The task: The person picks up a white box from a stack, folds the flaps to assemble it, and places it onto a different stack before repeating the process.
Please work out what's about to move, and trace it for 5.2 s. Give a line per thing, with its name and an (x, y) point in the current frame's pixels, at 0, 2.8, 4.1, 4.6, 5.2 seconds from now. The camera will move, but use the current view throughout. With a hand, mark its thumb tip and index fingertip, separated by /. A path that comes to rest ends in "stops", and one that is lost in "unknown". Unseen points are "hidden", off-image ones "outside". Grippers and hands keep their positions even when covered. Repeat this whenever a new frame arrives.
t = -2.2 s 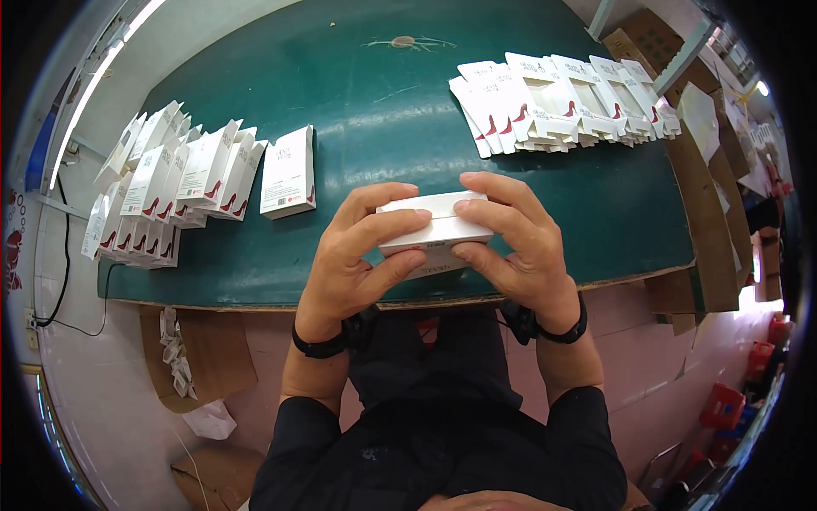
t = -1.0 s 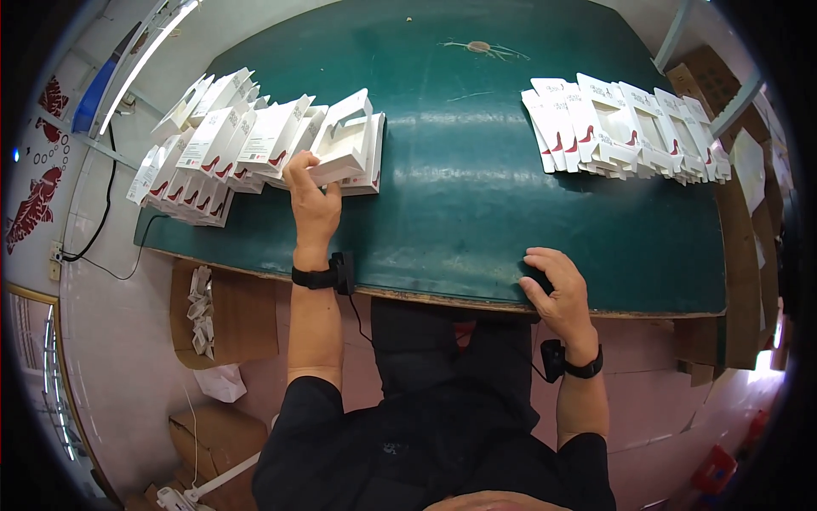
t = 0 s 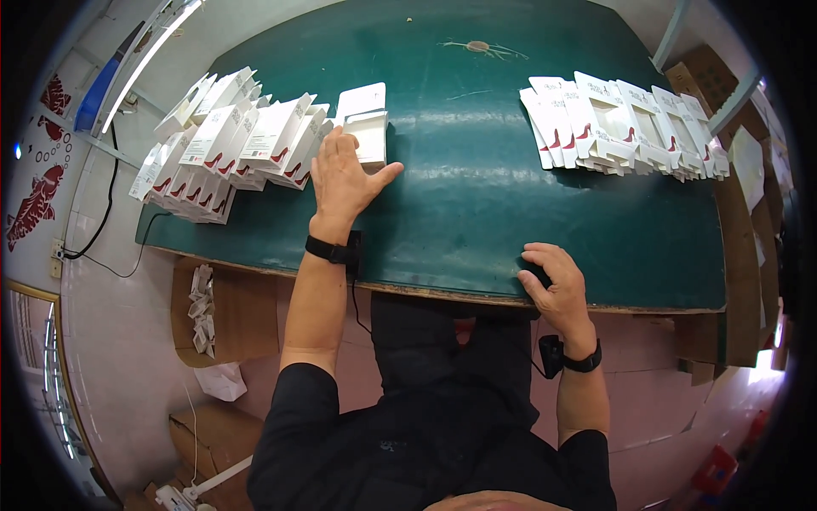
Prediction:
white window carton with red shoe print: (363, 125) (433, 129) (350, 105) (344, 112) (344, 112)
left hand: (393, 167)/(353, 142) (442, 175)/(416, 142) (392, 154)/(380, 132) (405, 186)/(392, 155) (456, 261)/(452, 230)
right hand: (524, 275)/(530, 257) (527, 273)/(531, 259) (526, 275)/(531, 260) (526, 277)/(532, 261) (627, 168)/(630, 148)

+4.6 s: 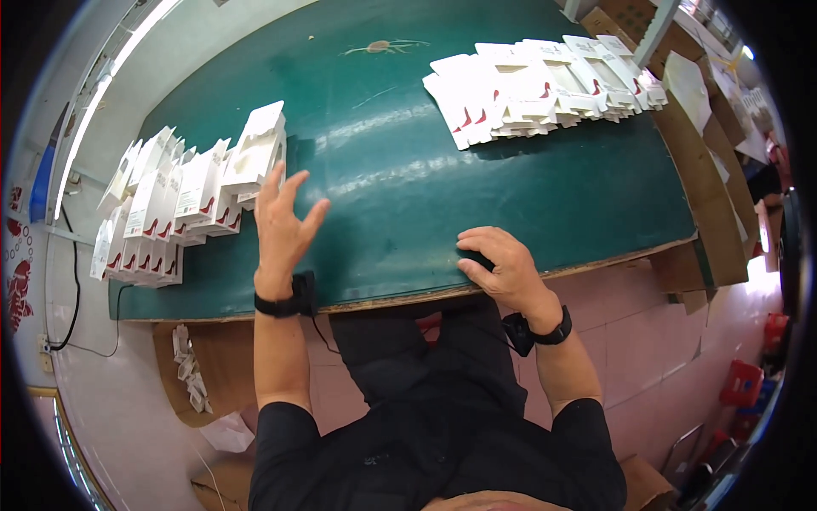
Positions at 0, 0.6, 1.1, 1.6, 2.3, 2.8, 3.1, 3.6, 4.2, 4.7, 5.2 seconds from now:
white window carton with red shoe print: hidden (515, 84) (510, 79) (507, 77) (485, 135) (432, 206) (409, 194) (427, 205) (421, 216) (419, 220) (421, 222)
left hand: (325, 205)/(306, 179) (393, 264)/(382, 236) unknown
right hand: (465, 263)/(467, 245) (550, 123)/(549, 103) (555, 117)/(549, 106) (550, 114)/(543, 102) (564, 101)/(558, 96) (501, 150)/(496, 142) (477, 170)/(480, 134) (431, 213)/(449, 146) (448, 211)/(455, 141) (453, 227)/(444, 206) (456, 223)/(465, 204)

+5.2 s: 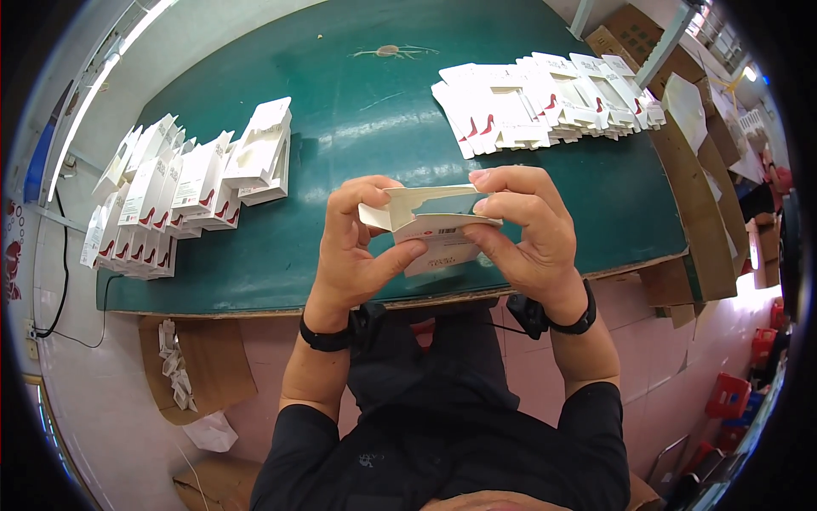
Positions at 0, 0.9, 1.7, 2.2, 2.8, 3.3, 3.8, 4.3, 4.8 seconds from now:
white window carton with red shoe print: (434, 227) (439, 228) (442, 235) (437, 245) (437, 244) (439, 244) (435, 241) (436, 243) (429, 237)
left hand: (425, 252)/(381, 196) (425, 252)/(394, 198) (418, 258)/(434, 225) (418, 266)/(437, 233) (428, 256)/(430, 211) (429, 253)/(425, 207) (424, 252)/(419, 214) (424, 256)/(412, 221) (407, 258)/(392, 196)
right hand: (468, 229)/(481, 212) (480, 221)/(494, 199) (485, 222)/(495, 183) (476, 241)/(477, 218) (465, 235)/(470, 189) (465, 238)/(466, 202) (465, 244)/(472, 195) (465, 251)/(475, 189) (466, 251)/(479, 185)

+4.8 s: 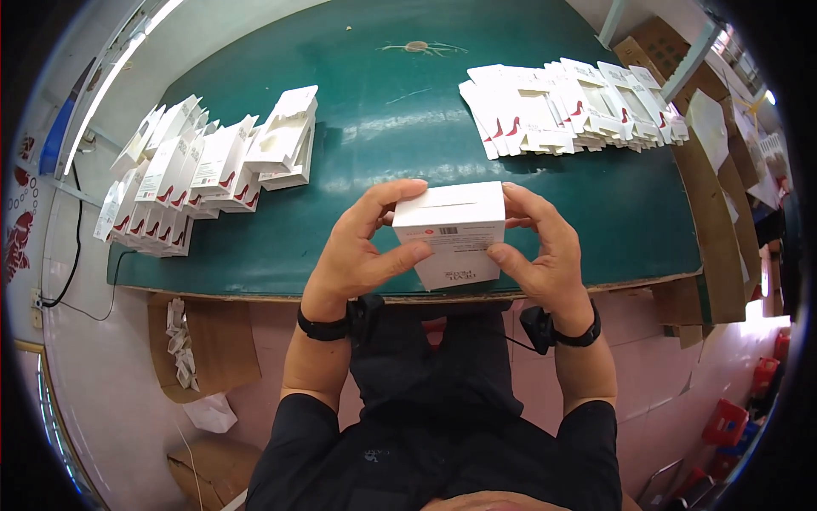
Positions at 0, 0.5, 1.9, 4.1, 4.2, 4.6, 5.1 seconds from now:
white window carton with red shoe print: (451, 234) (336, 127) (267, 129) stops
white window carton with red shoe print: (525, 109) (525, 109) (525, 109) (524, 109) (525, 110) (515, 103) (530, 146)
left hand: (427, 253)/(416, 190) (319, 165)/(288, 138) (302, 138)/(271, 122) unknown
right hand: (486, 250)/(504, 185) (493, 253)/(495, 223) (488, 259)/(490, 240) (539, 151)/(546, 130) (541, 149)/(546, 131) (558, 137)/(558, 129) (574, 179)/(569, 165)

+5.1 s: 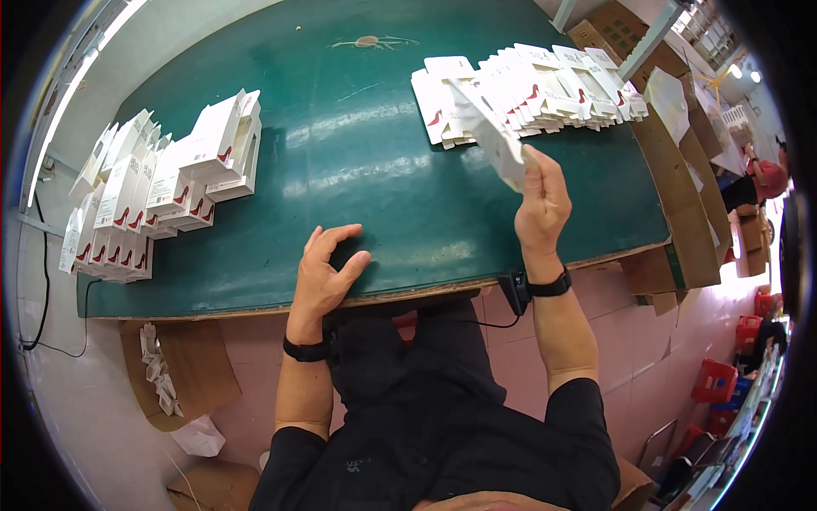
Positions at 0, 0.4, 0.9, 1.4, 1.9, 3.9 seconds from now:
white window carton with red shoe print: (488, 132) (391, 205) (374, 203) (372, 195) (386, 204) (376, 214)
left hand: (368, 256)/(358, 230) (367, 245)/(365, 219) (349, 230)/(347, 210) (347, 232)/(344, 213) (371, 230)/(373, 212) unknown
right hand: (534, 162)/(528, 149) (445, 233)/(437, 219) (418, 265)/(412, 245) (463, 205)/(465, 178) (419, 241)/(434, 192) (420, 246)/(424, 211)

